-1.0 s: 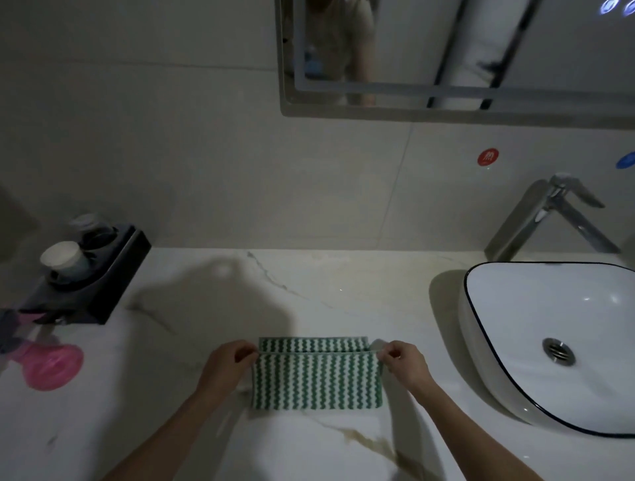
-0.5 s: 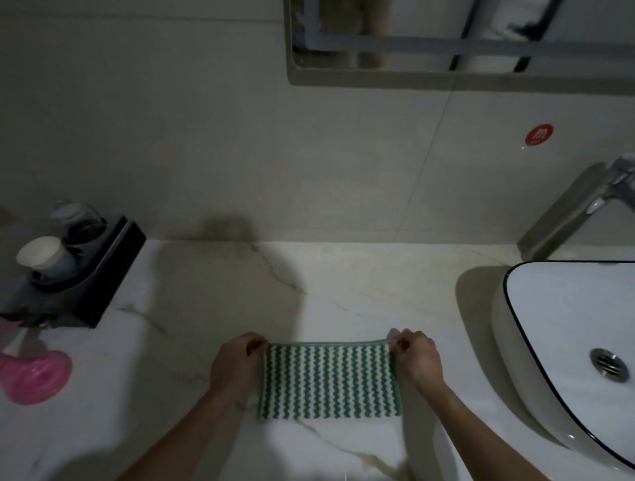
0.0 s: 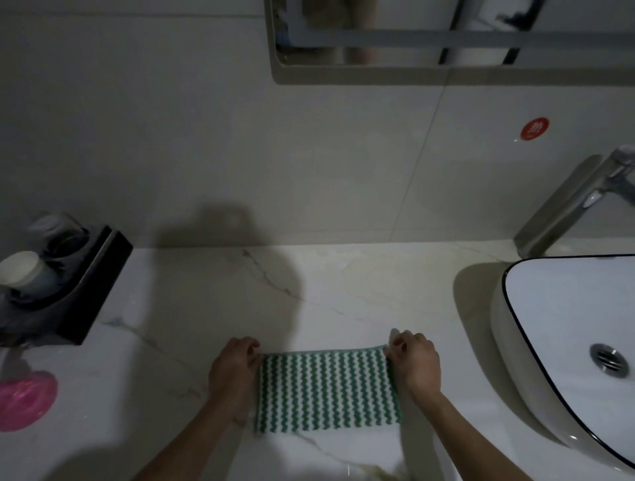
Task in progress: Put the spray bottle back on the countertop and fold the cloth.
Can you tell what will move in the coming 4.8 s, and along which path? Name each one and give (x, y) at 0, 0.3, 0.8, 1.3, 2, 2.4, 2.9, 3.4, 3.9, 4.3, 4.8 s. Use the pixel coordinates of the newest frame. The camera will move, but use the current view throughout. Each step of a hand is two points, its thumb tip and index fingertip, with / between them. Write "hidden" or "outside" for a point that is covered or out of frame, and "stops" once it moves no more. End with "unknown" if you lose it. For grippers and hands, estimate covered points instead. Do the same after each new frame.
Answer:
green and white zigzag cloth: (327, 390) (327, 390) (327, 390) (327, 390) (326, 387) (304, 392) (296, 394) (290, 395) stops
left hand: (256, 358)/(256, 349) (264, 383)/(266, 370) (373, 420)/(372, 403) (402, 439)/(395, 423) (375, 401)/(372, 395) (305, 416)/(305, 405) (270, 429)/(271, 433) (261, 430)/(260, 433) (262, 433)/(259, 439) (258, 427)/(255, 430) (254, 429)/(246, 427)
right hand: (389, 348)/(396, 349) (395, 372)/(400, 376) (422, 379)/(425, 379) (387, 357)/(386, 331) (380, 343)/(381, 338) (329, 341)/(323, 343) (291, 367)/(284, 354) (271, 355)/(272, 352) (270, 359)/(266, 350) (262, 349)/(263, 345) (286, 337)/(293, 328)

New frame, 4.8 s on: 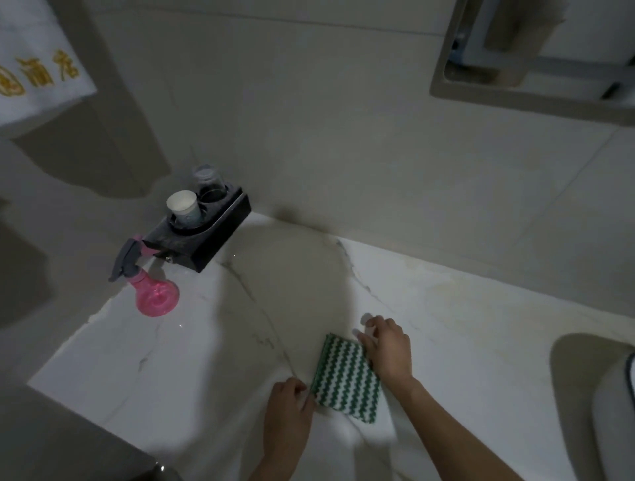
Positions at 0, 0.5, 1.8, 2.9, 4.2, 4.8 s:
green and white zigzag cloth: (346, 378) (351, 375) (345, 389) (143, 317) (151, 374) (157, 367)
left hand: (311, 395)/(306, 390) (316, 426)/(333, 402) (311, 393)/(324, 383) (107, 340)/(109, 314) (118, 392)/(118, 393) (109, 368)/(108, 374)
right hand: (360, 328)/(368, 323) (368, 411)/(365, 385) (342, 422)/(353, 383) (159, 319)/(158, 322) (182, 354)/(179, 333) (201, 339)/(200, 325)

